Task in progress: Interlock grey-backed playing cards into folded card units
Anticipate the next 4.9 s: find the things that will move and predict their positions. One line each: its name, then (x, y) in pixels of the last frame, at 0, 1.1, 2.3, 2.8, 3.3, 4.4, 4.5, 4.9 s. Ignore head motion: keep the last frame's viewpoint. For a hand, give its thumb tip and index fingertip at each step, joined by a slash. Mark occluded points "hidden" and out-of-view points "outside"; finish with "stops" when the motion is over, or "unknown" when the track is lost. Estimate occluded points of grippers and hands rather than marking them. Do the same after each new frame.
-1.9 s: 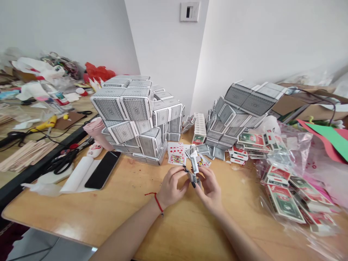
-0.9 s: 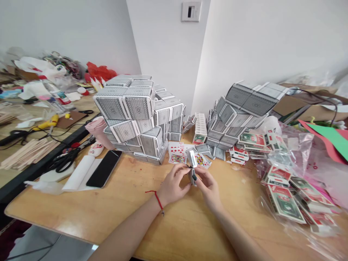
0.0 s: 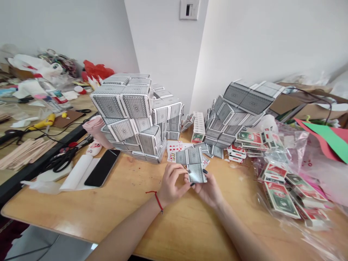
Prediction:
interlocked grey-backed card assembly: (192, 163) (176, 166) (180, 166) stops
left hand: (189, 182)/(188, 174) (183, 171)/(192, 169) (183, 177)/(188, 177) (183, 184)/(187, 179) (183, 170)/(190, 171) (183, 169)/(188, 170) stops
right hand: (202, 171)/(190, 170) (190, 177)/(187, 174) (187, 191)/(193, 170) (188, 188)/(194, 169) (186, 191)/(191, 169) (187, 191)/(192, 170) (186, 191)/(191, 170) (184, 190)/(188, 169)

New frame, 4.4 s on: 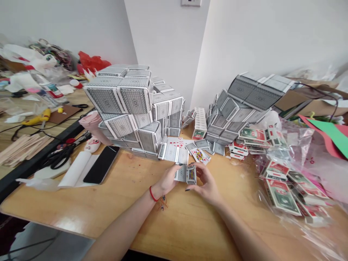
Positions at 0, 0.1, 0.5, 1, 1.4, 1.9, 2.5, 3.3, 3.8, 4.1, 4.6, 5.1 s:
left hand: (184, 167)/(190, 167) (183, 165)/(190, 167) (183, 165)/(192, 168) (188, 174)/(189, 170) (188, 175)/(192, 168) (189, 173)/(193, 166) (186, 172)/(190, 168) (188, 174)/(192, 172) (188, 172)/(191, 174) (188, 173)/(190, 177) (190, 175)/(193, 171) (188, 171)/(194, 168)
right hand: (188, 189)/(193, 167) (187, 189)/(192, 167) (185, 187)/(190, 167) (187, 181)/(189, 165) (188, 181)/(189, 165) (189, 181)/(190, 164) (189, 186)/(189, 165) (189, 185)/(187, 167) (187, 185)/(187, 167) (188, 182)/(188, 165) (187, 181)/(187, 165) (190, 179)/(194, 169)

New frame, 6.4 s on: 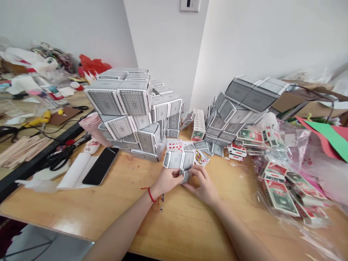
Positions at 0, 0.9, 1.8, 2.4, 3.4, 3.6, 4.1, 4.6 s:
left hand: (185, 177)/(190, 174) (185, 178)/(188, 179) (187, 174)/(186, 181) (185, 171)/(184, 179) (183, 171)/(180, 181) (184, 171)/(186, 174) (181, 168)/(183, 172) (185, 174)/(188, 178)
right hand: (187, 185)/(188, 172) (187, 186)/(189, 173) (189, 183)/(191, 168) (189, 184)/(190, 169) (187, 184)/(188, 169) (187, 185)/(187, 170) (190, 176)/(193, 163) (193, 172)/(194, 174)

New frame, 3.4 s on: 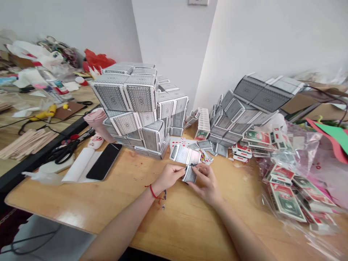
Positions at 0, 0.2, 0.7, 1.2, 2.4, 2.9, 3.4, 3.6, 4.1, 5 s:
interlocked grey-backed card assembly: (186, 160) (186, 161) (184, 158) (189, 161) (182, 156) (170, 160) (198, 186) (201, 184) (198, 182) (179, 152)
folded face card unit with grey back: (205, 157) (205, 157) (205, 157) (205, 157) (205, 157) (204, 158) (205, 158) (208, 160) (210, 160) (198, 174)
left hand: (187, 170)/(183, 180) (188, 170)/(189, 173) (185, 167)/(186, 171) (189, 173)/(191, 177) (185, 165)/(188, 166) (187, 167)/(190, 167) (187, 181)/(189, 167) (185, 175)/(188, 173) (190, 176)/(189, 173) (183, 162)/(180, 153)
right hand: (190, 183)/(191, 169) (190, 184)/(191, 169) (194, 176)/(196, 162) (197, 172)/(197, 174) (195, 175)/(192, 178) (200, 167)/(204, 158) (207, 163)/(207, 167) (210, 162)/(210, 167) (214, 162)/(216, 156) (200, 173)/(201, 169)

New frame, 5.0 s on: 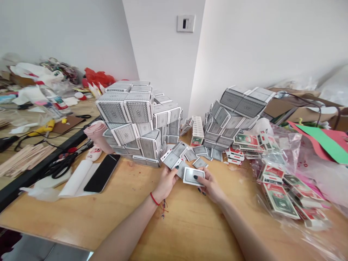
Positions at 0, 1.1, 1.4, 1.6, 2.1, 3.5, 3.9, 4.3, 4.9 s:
interlocked grey-backed card assembly: (176, 159) (180, 160) (181, 164) (179, 168) (177, 168) (178, 169) (177, 167) (179, 168) (182, 170)
folded face card unit with grey back: (194, 177) (191, 179) (200, 176) (202, 175) (202, 171) (203, 174) (201, 179) (200, 187) (202, 188)
left hand: (180, 168)/(177, 160) (184, 172)/(184, 166) (178, 172)/(183, 167) (174, 173)/(181, 164) (173, 171)/(180, 160) (178, 172)/(183, 161) (175, 167)/(180, 160) (176, 166)/(182, 161) (179, 168)/(185, 164)
right hand: (196, 177)/(198, 174) (193, 175)/(193, 177) (198, 173)/(197, 171) (199, 172)/(199, 167) (204, 170)/(206, 168) (202, 171)/(201, 170) (201, 179)/(199, 175) (196, 185)/(195, 188) (197, 185)/(195, 188)

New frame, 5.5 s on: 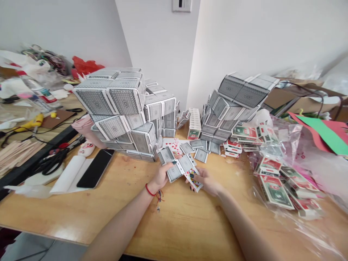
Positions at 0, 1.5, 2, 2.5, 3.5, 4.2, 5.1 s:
left hand: (174, 164)/(179, 157) (177, 165)/(179, 157) (177, 165)/(179, 158) (177, 165)/(179, 158) (178, 166)/(179, 158) (178, 168)/(179, 158) (181, 169)/(182, 161)
right hand: (191, 176)/(190, 175) (188, 175)/(189, 173) (189, 174)/(189, 173) (190, 176)/(189, 172) (189, 177)/(189, 175) (188, 175)/(189, 172) (188, 176)/(188, 168)

